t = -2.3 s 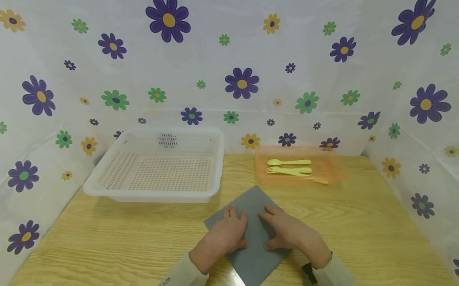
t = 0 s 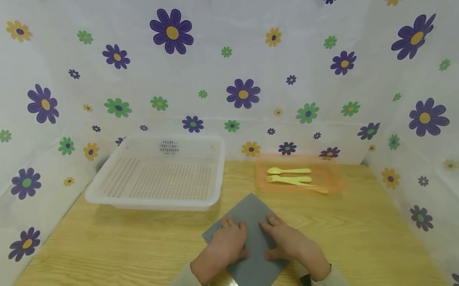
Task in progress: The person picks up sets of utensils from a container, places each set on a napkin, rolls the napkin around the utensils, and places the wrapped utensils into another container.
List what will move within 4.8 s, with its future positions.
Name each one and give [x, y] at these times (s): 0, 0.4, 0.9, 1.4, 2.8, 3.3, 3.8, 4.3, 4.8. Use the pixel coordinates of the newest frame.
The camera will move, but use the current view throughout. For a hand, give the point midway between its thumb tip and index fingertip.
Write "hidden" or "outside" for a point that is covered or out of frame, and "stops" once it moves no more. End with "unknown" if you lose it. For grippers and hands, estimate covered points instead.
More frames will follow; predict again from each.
left hand: [238, 232] [237, 233] [238, 233] [238, 233] [237, 232] [246, 199] [243, 177] [245, 171] [248, 171]
right hand: [253, 232] [251, 232] [252, 232] [254, 232] [254, 226] [265, 194] [274, 173] stops

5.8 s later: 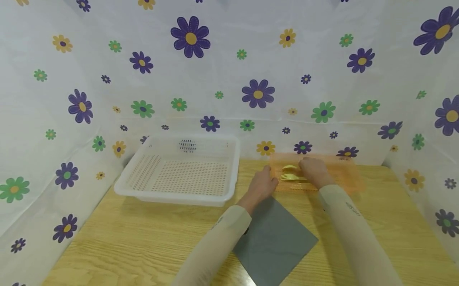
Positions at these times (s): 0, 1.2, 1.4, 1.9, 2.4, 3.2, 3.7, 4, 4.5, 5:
yellow plastic spoon: [299, 168] [297, 163] [295, 162] [289, 159] [285, 160] [265, 197] [258, 215] [259, 221] stops
left hand: [263, 170] [260, 170] [258, 172] [257, 183] [258, 199] [246, 214] [242, 222] stops
right hand: [291, 169] [288, 166] [286, 164] [277, 155] [275, 158] [256, 188] [251, 206] [252, 212] stops

